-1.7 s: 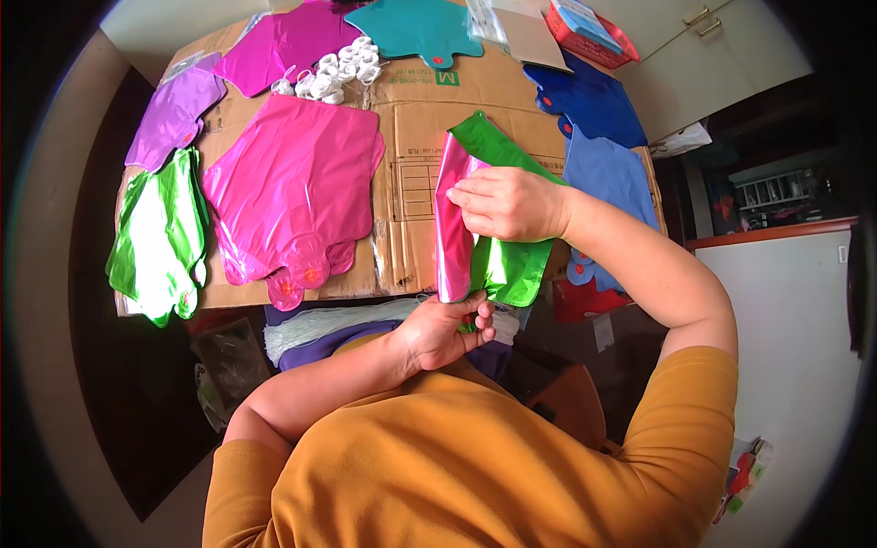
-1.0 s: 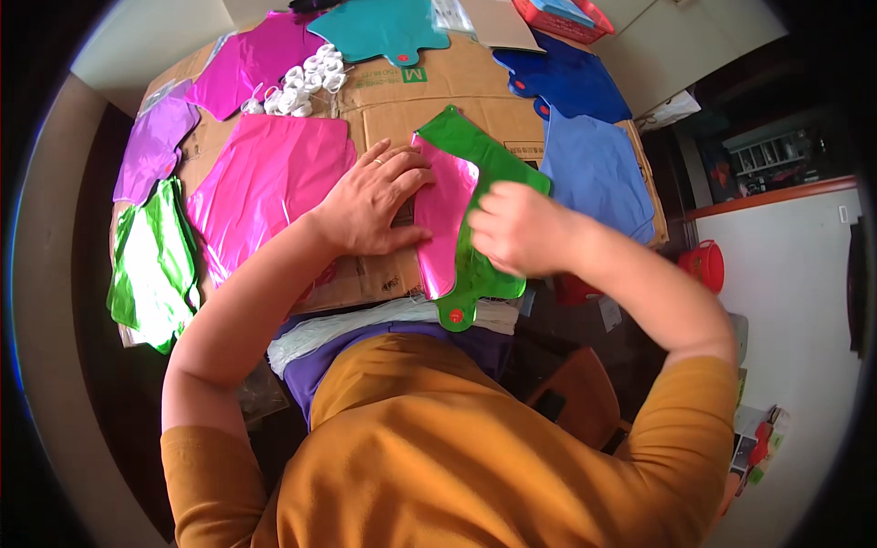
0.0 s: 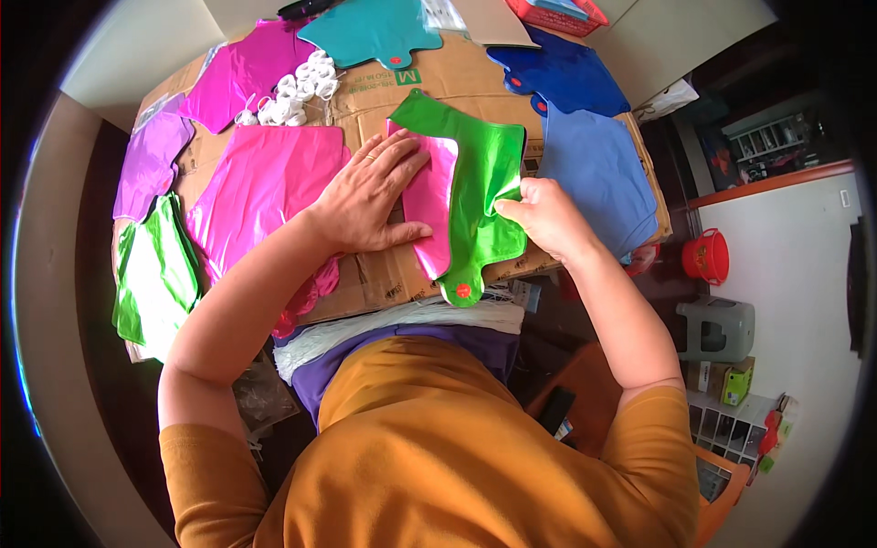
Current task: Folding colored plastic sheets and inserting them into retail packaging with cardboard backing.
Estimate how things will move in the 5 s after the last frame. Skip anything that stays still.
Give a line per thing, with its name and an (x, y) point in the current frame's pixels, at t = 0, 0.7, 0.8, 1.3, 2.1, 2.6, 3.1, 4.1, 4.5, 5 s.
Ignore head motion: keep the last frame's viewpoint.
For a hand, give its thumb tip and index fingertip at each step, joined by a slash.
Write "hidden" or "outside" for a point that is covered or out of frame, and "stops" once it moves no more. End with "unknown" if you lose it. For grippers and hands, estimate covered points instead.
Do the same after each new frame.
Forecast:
pink and green foil sheet bundle: (459, 192) (458, 192) (447, 192) (438, 188) (442, 188) (437, 185) (451, 226) (443, 259) (445, 257) (434, 233)
left hand: (426, 231)/(427, 152) (430, 247)/(442, 153) (433, 246)/(438, 146) (428, 237)/(428, 130) (433, 247)/(430, 141) (433, 231)/(396, 100) (448, 244)/(452, 230) (434, 279)/(450, 256) (437, 279)/(450, 254) (428, 256)/(440, 236)
right hand: (495, 205)/(495, 205) (500, 160)/(508, 151) (467, 172)/(471, 148) (434, 205)/(427, 164) (479, 312)/(470, 249) (437, 169)/(436, 169) (477, 240)/(462, 236) (479, 256)/(467, 224) (469, 220)/(455, 200) (467, 264)/(455, 265)

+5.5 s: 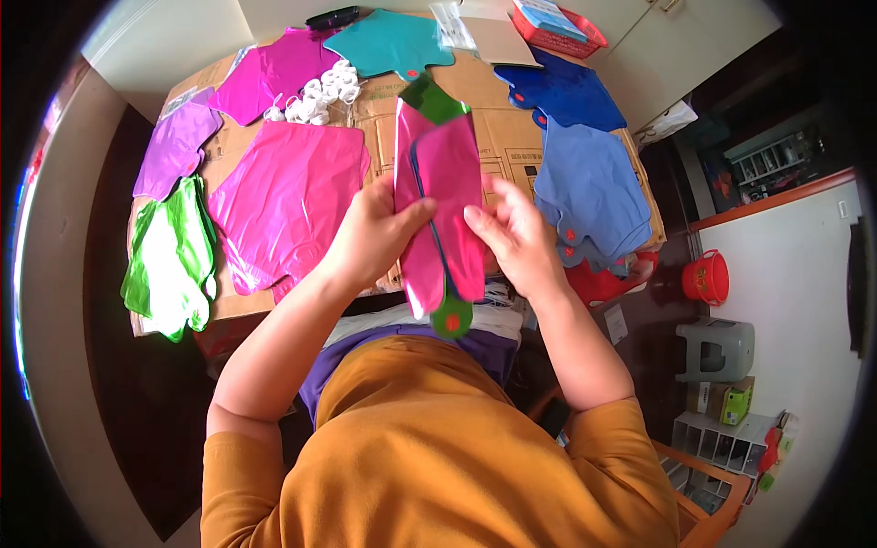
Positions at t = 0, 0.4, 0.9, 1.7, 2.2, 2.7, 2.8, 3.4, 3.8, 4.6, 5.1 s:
pink and green foil sheet bundle: (441, 205) (445, 188) (453, 192) (455, 190) (459, 190) (458, 190) (449, 191) (439, 190) (460, 192) (439, 194) (438, 192)
left hand: (435, 202)/(437, 182) (421, 200)/(380, 149) (431, 216)/(415, 160) (428, 212)/(426, 148) (428, 220)/(437, 149) (432, 226)/(447, 158) (431, 225)/(440, 152) (430, 225)/(424, 122) (434, 225)/(428, 125) (432, 225)/(418, 121) (429, 227)/(427, 131)
right hand: (469, 212)/(471, 189) (471, 209)/(479, 181) (477, 193)/(473, 187) (482, 195)/(477, 189) (482, 197)/(479, 189) (498, 161)/(512, 169) (476, 163)/(488, 153) (437, 207)/(447, 163) (487, 171)/(494, 158) (433, 173)/(443, 149) (428, 178)/(423, 152)

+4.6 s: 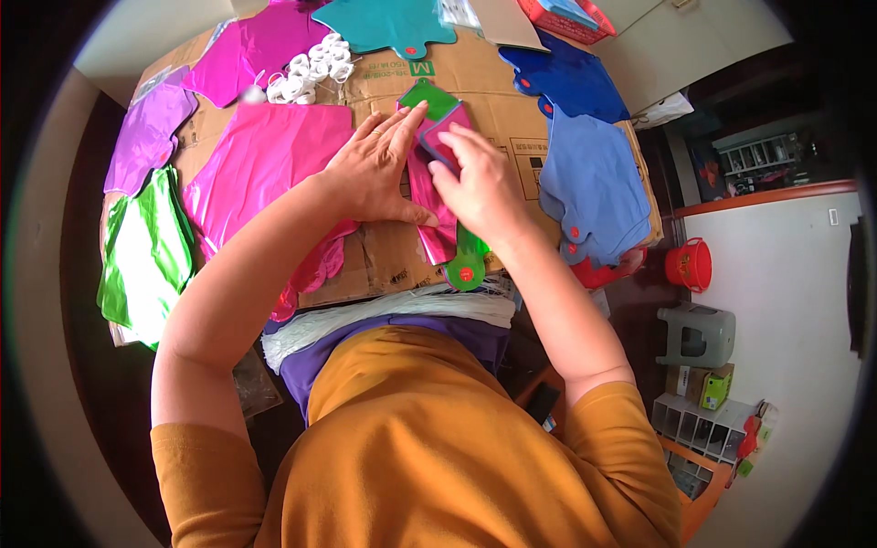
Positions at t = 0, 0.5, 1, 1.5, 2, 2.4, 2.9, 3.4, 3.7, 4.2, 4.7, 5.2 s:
pink and green foil sheet bundle: (441, 185) (439, 181) (446, 183) (445, 185) (443, 183) (443, 177) (444, 182) (447, 184) (449, 186) (455, 182) (468, 223) (463, 345)
left hand: (431, 218)/(421, 104) (428, 219)/(430, 115) (428, 217)/(428, 123) stops
right hand: (436, 162)/(447, 135) (428, 166)/(424, 137) (466, 149)/(461, 111) (441, 154)/(445, 115) (436, 191)/(443, 141) (524, 198)/(500, 191) (431, 173)/(444, 113) (502, 297)/(486, 258) (468, 151)/(466, 162) (465, 196)/(453, 188) (496, 246)/(480, 250) (517, 259)/(512, 280)

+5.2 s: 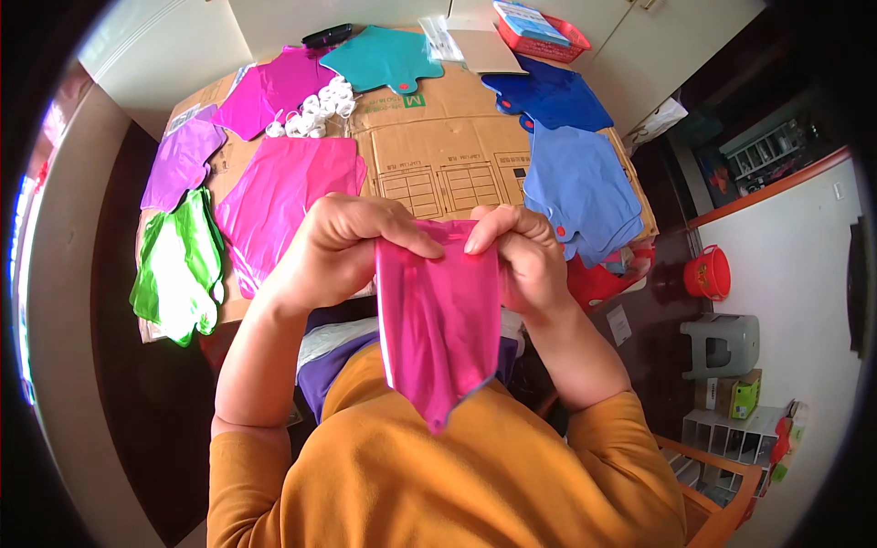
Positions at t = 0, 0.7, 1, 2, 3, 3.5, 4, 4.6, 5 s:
pink and green foil sheet bundle: (438, 308) (451, 199) (432, 234) (434, 273) (484, 165) (584, 138) (591, 138) (450, 248) (418, 283)
cardboard backing card with blue barcode flap: (488, 52) (488, 52) (488, 52) (488, 52) (488, 52) (490, 50) (496, 49) (416, 251) (411, 251)
left hand: (412, 252)/(437, 250) (407, 213)/(423, 195) (415, 234)/(424, 231) (394, 230)/(420, 229) (451, 165)/(460, 159) (485, 74)/(478, 71) (481, 55)/(478, 54) (385, 327)/(384, 311) (415, 312)/(421, 306)
right hand: (486, 239)/(476, 249) (458, 230)/(449, 207) (451, 254)/(434, 249) (461, 252)/(452, 228) (484, 188)/(477, 176) (583, 154)/(581, 148) (590, 156)/(589, 148) (461, 268)/(461, 266) (426, 300)/(423, 299)

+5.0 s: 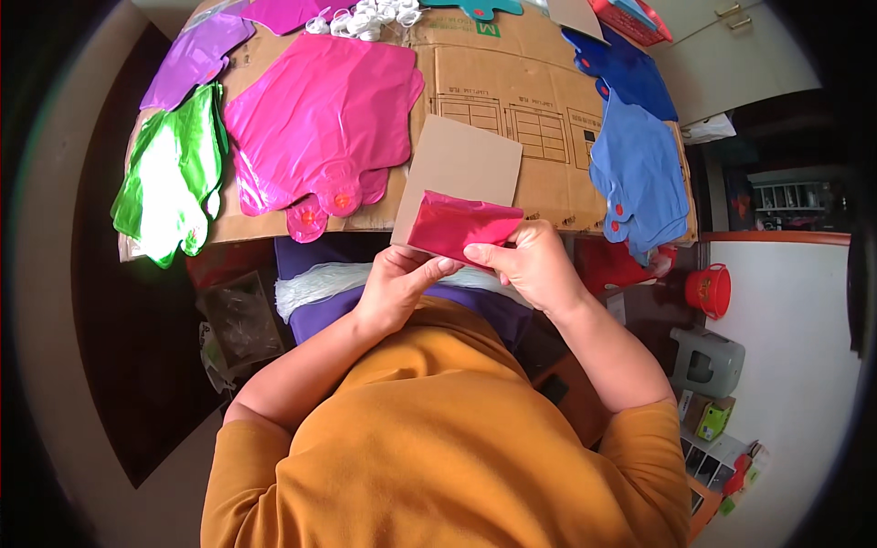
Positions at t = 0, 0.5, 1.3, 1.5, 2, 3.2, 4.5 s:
pink and green foil sheet bundle: (463, 229) (460, 218) (450, 208) (453, 206) (451, 213) (463, 218) (459, 211)
cardboard backing card with blue barcode flap: (459, 189) (462, 194) (467, 193) (468, 194) (465, 192) (464, 207) (474, 196)
left hand: (448, 261)/(455, 255) (444, 244)/(447, 243) (440, 234)/(452, 231) (442, 231)/(453, 228) (443, 235)/(454, 239) (448, 232)/(458, 241) (451, 237)/(462, 237)
right hand: (470, 251)/(465, 248) (512, 218)/(515, 194) (447, 268)/(413, 189) (450, 266)/(413, 195) (448, 251)/(434, 181) (460, 189)/(447, 173) (455, 269)/(427, 189)

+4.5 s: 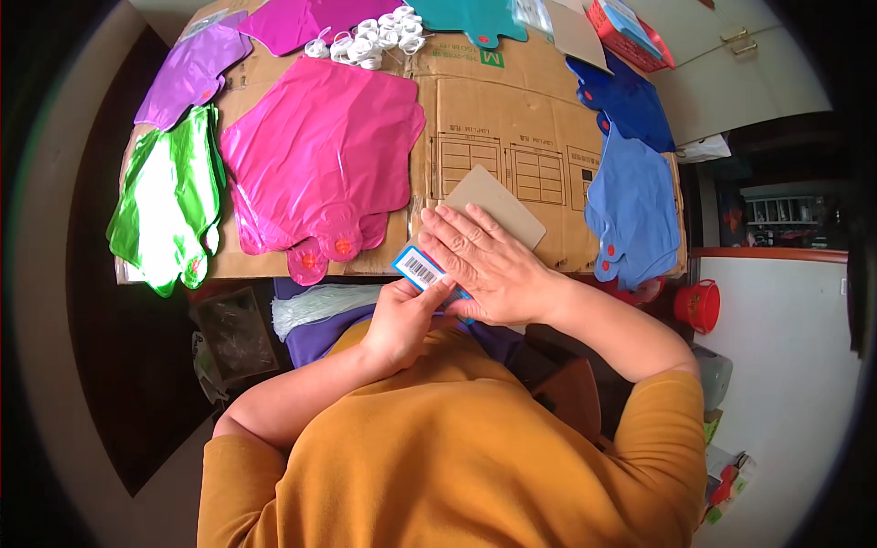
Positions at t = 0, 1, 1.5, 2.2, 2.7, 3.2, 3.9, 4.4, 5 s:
pink and green foil sheet bundle: (455, 253) (470, 266) (465, 272) (462, 287) (451, 266) (449, 256) (429, 161) (430, 172) (347, 256)
cardboard backing card with blue barcode flap: (470, 240) (480, 246) (474, 249) (461, 260) (449, 246) (456, 240) (442, 136) (447, 144) (365, 214)
white ribbon coil: (411, 44) (417, 40) (517, 177) hidden hidden hidden hidden hidden hidden
clear plastic packaging bag: hidden hidden hidden hidden outside outside (526, 16) outside (495, 161)
left hand: (446, 278)/(457, 277) (441, 284)/(457, 285) (434, 291)/(451, 289) (434, 301)/(447, 308) (430, 283)/(441, 283) (420, 273)/(429, 274) (401, 177)/(411, 187) (400, 189)/(413, 202) (322, 289)/(335, 297)
right hand: (449, 310)/(425, 235) (424, 44)/(420, 40) (530, 176)/(526, 175) (479, 289)/(468, 294) (456, 264)/(454, 259) (463, 231)/(473, 187) (542, 3)/(558, 6) outside (477, 99)/(494, 103)

